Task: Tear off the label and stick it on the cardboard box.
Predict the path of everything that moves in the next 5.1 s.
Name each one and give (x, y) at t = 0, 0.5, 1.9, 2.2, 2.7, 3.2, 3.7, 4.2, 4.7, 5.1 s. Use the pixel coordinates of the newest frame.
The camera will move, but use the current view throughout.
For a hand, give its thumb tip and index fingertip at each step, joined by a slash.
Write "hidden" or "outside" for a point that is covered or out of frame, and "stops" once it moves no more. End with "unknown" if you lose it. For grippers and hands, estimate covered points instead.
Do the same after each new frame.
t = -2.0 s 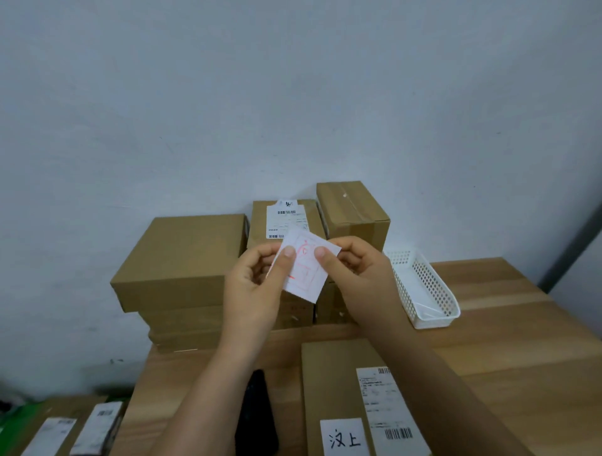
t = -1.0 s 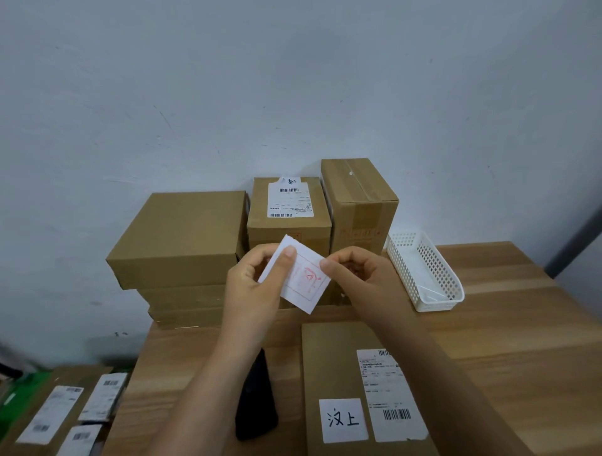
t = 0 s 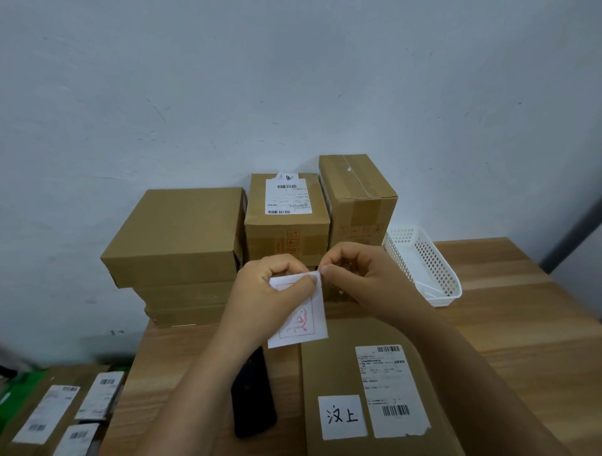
white label with red writing: (298, 309) (303, 297) (363, 302) (381, 303) (379, 301) (377, 293) (361, 311) (346, 328) (326, 339) (331, 341)
translucent label backing paper: hidden hidden (398, 313) (425, 316) (433, 278) (430, 283) stops
left hand: (313, 271)/(311, 287) (318, 277)/(309, 269) (343, 297)/(346, 304) (356, 296)/(359, 302) (367, 301)/(372, 307) (367, 297)/(373, 301) (373, 338)/(365, 337) (329, 328)/(328, 340) (314, 338)/(311, 348) (323, 344)/(316, 330)
right hand: (322, 266)/(319, 276) (326, 265)/(324, 278) (423, 317)/(418, 326) (456, 318)/(460, 321) (435, 273)/(438, 276) (409, 295)/(410, 291) (373, 320)/(371, 326) (361, 322)/(361, 332) (337, 330)/(343, 334) (341, 341)/(339, 330)

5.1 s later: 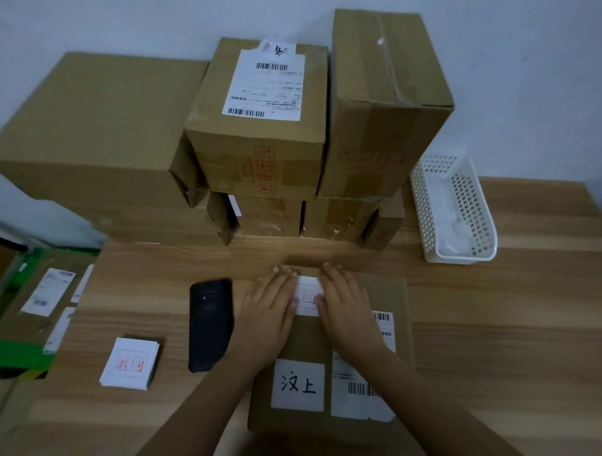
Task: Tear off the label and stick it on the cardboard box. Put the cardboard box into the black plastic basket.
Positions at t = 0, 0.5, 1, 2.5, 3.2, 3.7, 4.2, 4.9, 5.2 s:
white label with red writing: (307, 296) (305, 296) (299, 307) hidden outside outside outside outside outside
cardboard box with handwritten black-character label: (329, 355) (329, 355) (330, 344) outside outside outside outside outside outside
left hand: (294, 300)/(292, 278) (297, 306)/(296, 273) (294, 423)/(273, 350) unknown
right hand: (318, 299)/(322, 282) (313, 307)/(320, 273) (350, 448)/(421, 363) unknown

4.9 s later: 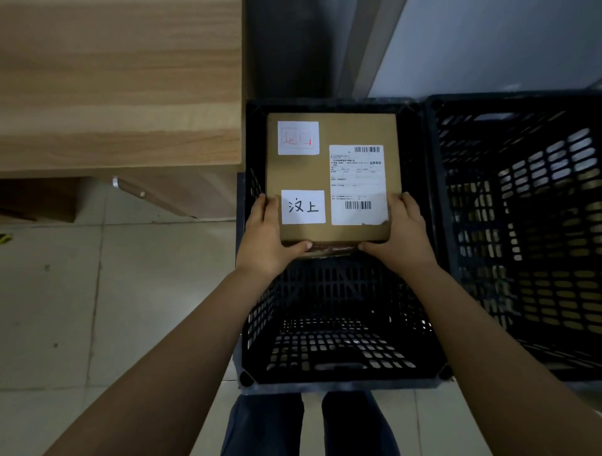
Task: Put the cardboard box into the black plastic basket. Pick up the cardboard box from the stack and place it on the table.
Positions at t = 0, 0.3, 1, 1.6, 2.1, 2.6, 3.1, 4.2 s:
cardboard box with handwritten black-character label: (333, 179) (336, 181) (338, 193) stops
left hand: (309, 241)/(274, 192) (320, 277)/(297, 230) unknown
right hand: (360, 245)/(386, 191) (375, 258)/(382, 207) unknown

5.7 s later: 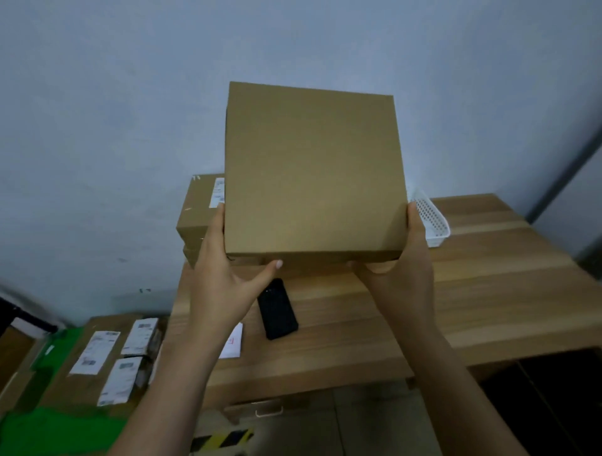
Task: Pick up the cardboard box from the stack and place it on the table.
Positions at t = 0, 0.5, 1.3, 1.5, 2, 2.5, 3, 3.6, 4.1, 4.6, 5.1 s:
flat cardboard box with shipping label: (315, 174) (377, 231) (398, 295) (400, 298) (412, 278) (401, 253) (373, 262) (331, 281) (376, 292) stops
left hand: (282, 261)/(225, 202) (344, 305)/(299, 246) (395, 344)/(350, 300) (395, 349)/(352, 308) (409, 338)/(360, 313) (427, 307)/(407, 254) (395, 313)/(373, 269) (330, 337)/(303, 298) (354, 346)/(331, 319) (347, 327)/(328, 305) (255, 314)/(248, 297)
right hand: (349, 263)/(412, 203) (402, 310)/(476, 267) (437, 347)/(463, 302) (446, 347)/(457, 316) (471, 306)/(475, 276) (431, 303)/(429, 271) (411, 315)/(408, 270) (374, 339)/(373, 294) (422, 335)/(424, 292) (400, 315)/(399, 292) (289, 297)/(292, 279)

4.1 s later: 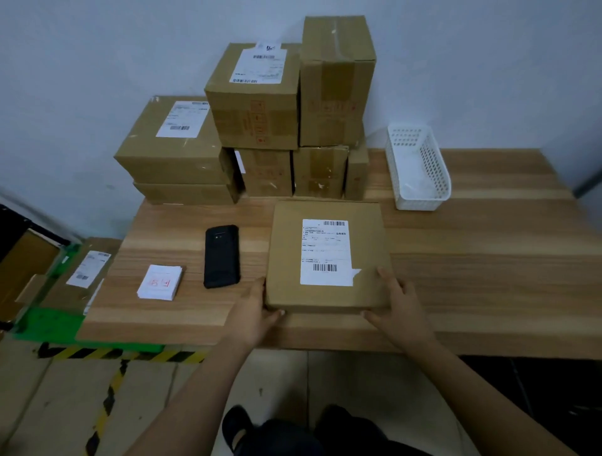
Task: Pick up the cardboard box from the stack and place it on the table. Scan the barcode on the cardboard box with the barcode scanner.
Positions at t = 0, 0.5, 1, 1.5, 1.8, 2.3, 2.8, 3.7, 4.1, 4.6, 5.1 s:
black handheld barcode scanner: (222, 256) (222, 256) (222, 256) (223, 254) (221, 232) (300, 191) (370, 199) (368, 178) (371, 177) (329, 198) (238, 227)
left hand: (283, 311)/(267, 278) (268, 292)/(255, 264) (182, 261)/(179, 242) (170, 261)/(170, 242) (171, 239)/(169, 222) (251, 210)/(250, 187) (302, 234)/(298, 207) (303, 255)/(300, 221) (302, 255)/(300, 221) (277, 241)/(269, 216) (186, 253)/(180, 230)
right hand: (362, 313)/(380, 265) (334, 288)/(343, 262) (220, 248)/(231, 229) (199, 257)/(236, 244) (197, 241)/(231, 227) (286, 213)/(315, 177) (371, 224)/(374, 174) (374, 190)/(355, 179) (374, 189)/(357, 178) (343, 206)/(313, 169) (225, 238)/(241, 210)

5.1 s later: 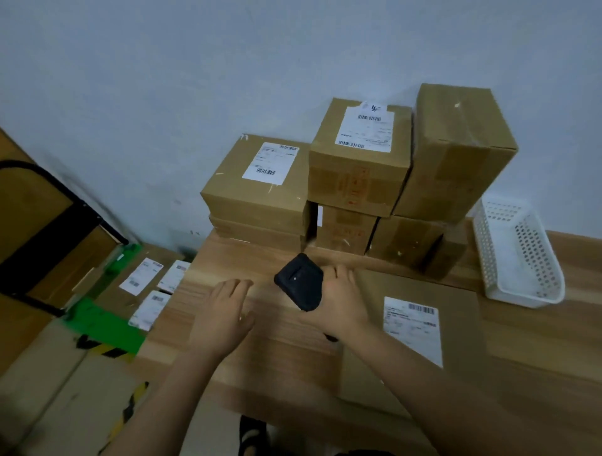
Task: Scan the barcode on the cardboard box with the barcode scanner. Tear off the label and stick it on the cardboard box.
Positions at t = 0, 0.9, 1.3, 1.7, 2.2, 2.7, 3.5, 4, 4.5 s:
black handheld barcode scanner: (309, 290) (298, 311) stops
white label with red writing: (217, 328) (217, 328) (216, 327) (219, 323) (231, 245) (302, 98) (510, 70) (520, 112) (521, 117)
left hand: (253, 313)/(251, 285) (215, 323)/(215, 312) (215, 323)/(216, 313) (216, 322)/(217, 304) (220, 251)/(220, 251) (287, 92)/(297, 104) (460, 44)/(459, 65) (507, 51)/(506, 61) (541, 44)/(538, 63)
right hand: (297, 306)/(317, 275) (235, 311)/(247, 305) (227, 315)/(231, 318) (233, 310)/(235, 311) (251, 248)/(248, 252) (325, 134)/(327, 142) (507, 84)/(509, 78) (529, 107)/(526, 92) outside/(566, 119)

